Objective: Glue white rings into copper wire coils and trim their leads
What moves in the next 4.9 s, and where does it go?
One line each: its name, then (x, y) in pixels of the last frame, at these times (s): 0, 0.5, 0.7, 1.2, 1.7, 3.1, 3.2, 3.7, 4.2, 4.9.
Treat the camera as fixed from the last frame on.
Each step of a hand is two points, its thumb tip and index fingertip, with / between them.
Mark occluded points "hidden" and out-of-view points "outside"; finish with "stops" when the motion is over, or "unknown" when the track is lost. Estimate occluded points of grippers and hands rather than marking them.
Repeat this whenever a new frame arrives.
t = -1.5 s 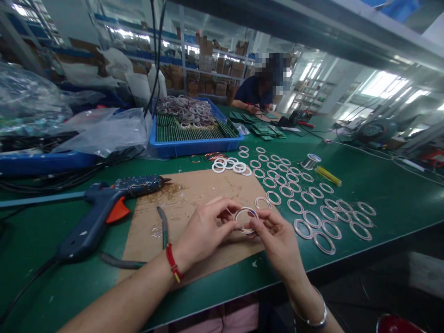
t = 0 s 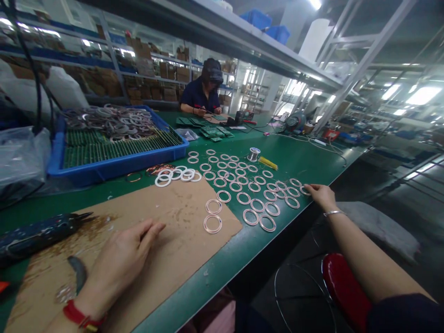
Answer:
copper coil with white ring: (214, 205) (214, 205) (214, 205) (172, 209) (172, 233) (231, 153) stops
copper coil with white ring: (213, 223) (213, 223) (213, 223) (213, 223) (213, 223) (213, 223) (213, 223) (213, 224) (173, 228) (172, 222)
right hand: (306, 186)/(310, 188) (243, 191)/(241, 188) (215, 202)/(212, 199) (166, 202)/(171, 199) (158, 223)/(167, 219) (236, 141)/(235, 142) (236, 144)/(236, 144) (216, 220)/(220, 217) (171, 219)/(176, 217) (173, 225)/(176, 213)

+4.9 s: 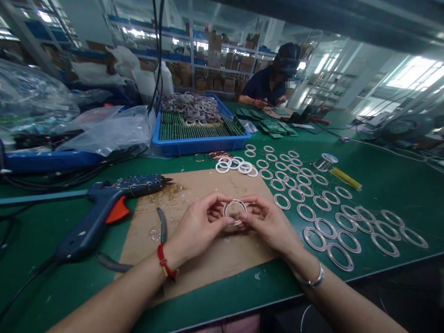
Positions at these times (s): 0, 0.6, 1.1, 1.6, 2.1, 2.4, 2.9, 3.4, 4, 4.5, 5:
copper coil with white ring: (235, 212) (232, 224) (253, 216) (331, 205) (379, 198) stops
white ring: hidden hidden hidden hidden hidden hidden hidden hidden hidden (217, 187) (210, 247)
white ring: hidden hidden hidden hidden hidden hidden hidden hidden (247, 171) (238, 214) (238, 229)
left hand: (234, 220)/(234, 203) (231, 214)/(232, 216) (213, 196)/(203, 205) (208, 208)/(206, 206) (201, 196)/(194, 197) (194, 186)/(187, 189) (251, 259)/(248, 213) (214, 184)/(208, 190) (230, 166)/(225, 164) (222, 183)/(217, 186) (212, 234)/(211, 234)
right hand: (239, 216)/(238, 203) (238, 226)/(233, 215) (266, 221)/(258, 205) unknown

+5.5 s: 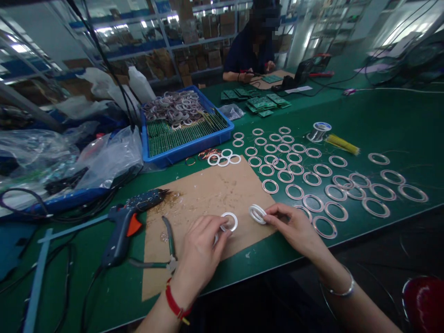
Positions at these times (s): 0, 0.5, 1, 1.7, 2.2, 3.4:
white ring: (259, 212) (271, 198) (248, 201) (252, 201) (258, 199) (258, 199)
white ring: (223, 161) (223, 161) (225, 159) (209, 217) stops
white ring: (214, 160) (214, 160) (214, 160) (214, 160) (223, 177) (213, 192)
white ring: (234, 159) (234, 159) (234, 159) (234, 159) (234, 159) (230, 200)
left hand: (228, 232)/(228, 224) (239, 221)/(242, 210) (225, 166)/(223, 165) (206, 191)/(205, 191) (226, 181)/(222, 183) (229, 156)/(225, 156)
right hand: (264, 217)/(263, 218) (270, 202)/(271, 204) (251, 192)/(252, 194) (247, 202)/(253, 205) (256, 182)/(258, 187) (244, 192)/(244, 189)

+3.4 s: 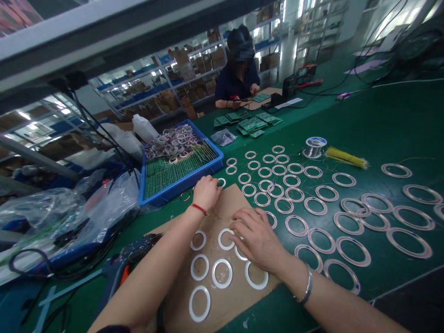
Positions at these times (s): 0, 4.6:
blue hot glue gun: (118, 268) (198, 252)
white ring: (221, 182) (215, 219)
left hand: (220, 188)/(217, 187) (200, 283)/(194, 266)
right hand: (232, 236)/(233, 231) (254, 277)/(245, 266)

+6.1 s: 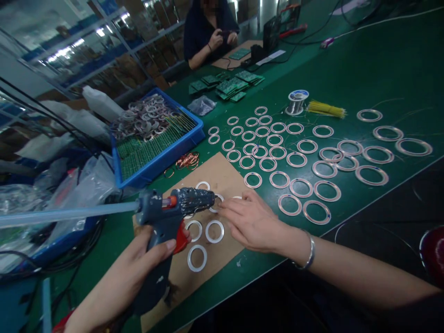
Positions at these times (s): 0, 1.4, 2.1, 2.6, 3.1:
blue hot glue gun: (166, 215) (138, 206) (157, 195) (155, 209) (115, 228)
left hand: (175, 235)/(176, 230) (148, 224)/(154, 219) (166, 209)/(168, 216) (163, 227)/(167, 233) (123, 247)/(137, 238)
right hand: (229, 223)/(223, 217) (210, 205)/(209, 201) (207, 208)/(209, 205) (213, 203)/(206, 196) (204, 210)/(198, 206)

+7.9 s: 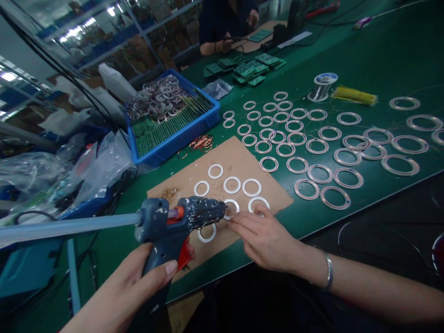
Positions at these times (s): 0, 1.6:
right hand: (243, 240)/(228, 227) (258, 234)/(240, 225)

